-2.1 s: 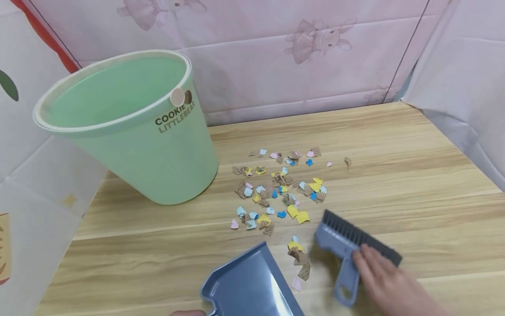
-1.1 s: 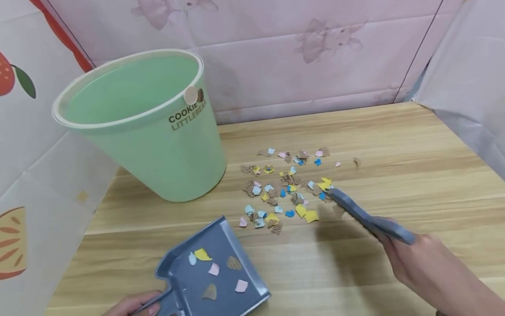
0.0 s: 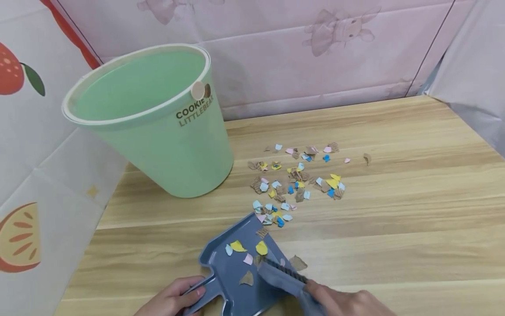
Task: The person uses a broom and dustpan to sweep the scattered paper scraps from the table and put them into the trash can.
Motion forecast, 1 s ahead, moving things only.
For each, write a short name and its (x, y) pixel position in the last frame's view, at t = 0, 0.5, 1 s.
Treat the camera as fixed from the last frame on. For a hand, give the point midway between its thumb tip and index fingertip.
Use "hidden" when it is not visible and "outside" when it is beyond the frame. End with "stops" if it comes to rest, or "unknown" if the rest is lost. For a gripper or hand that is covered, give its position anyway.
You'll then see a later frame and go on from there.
blue-gray dustpan: (243, 265) (217, 242) (211, 141)
blue-gray hand brush: (287, 279) (364, 227) (370, 228)
left hand: (206, 293) (157, 277) (130, 176)
right hand: (302, 301) (367, 231) (378, 233)

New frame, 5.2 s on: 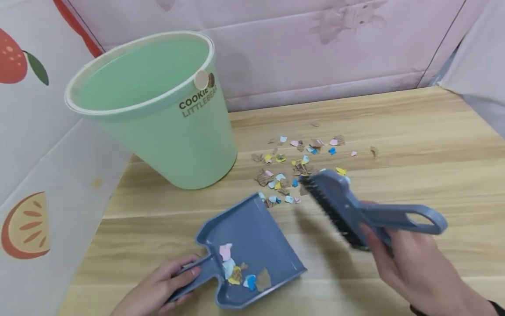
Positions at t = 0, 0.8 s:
blue-gray dustpan: (246, 251) (251, 232)
left hand: (199, 273) (202, 244)

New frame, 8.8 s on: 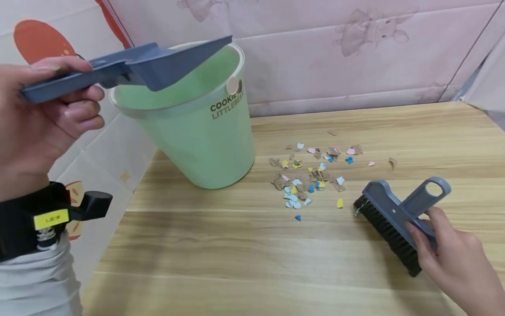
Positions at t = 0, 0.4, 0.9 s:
blue-gray dustpan: (154, 66) (162, 82) hidden
left hand: (71, 72) (72, 49) unknown

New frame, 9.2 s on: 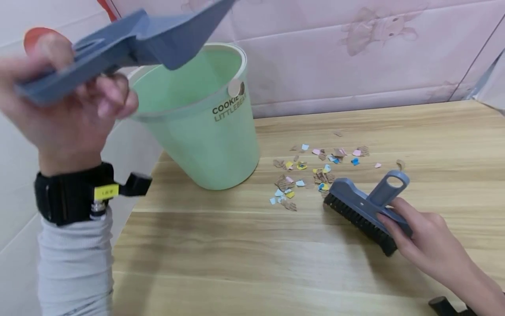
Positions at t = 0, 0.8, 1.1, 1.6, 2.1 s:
blue-gray dustpan: (158, 39) (243, 230) (241, 221) (249, 220) (254, 222)
blue-gray hand brush: (366, 211) (307, 186) (296, 189) (287, 198) (288, 189)
left hand: (48, 69) (177, 231) (188, 225) (201, 226) (201, 229)
right hand: (373, 209) (321, 195) (311, 198) (293, 199) (301, 197)

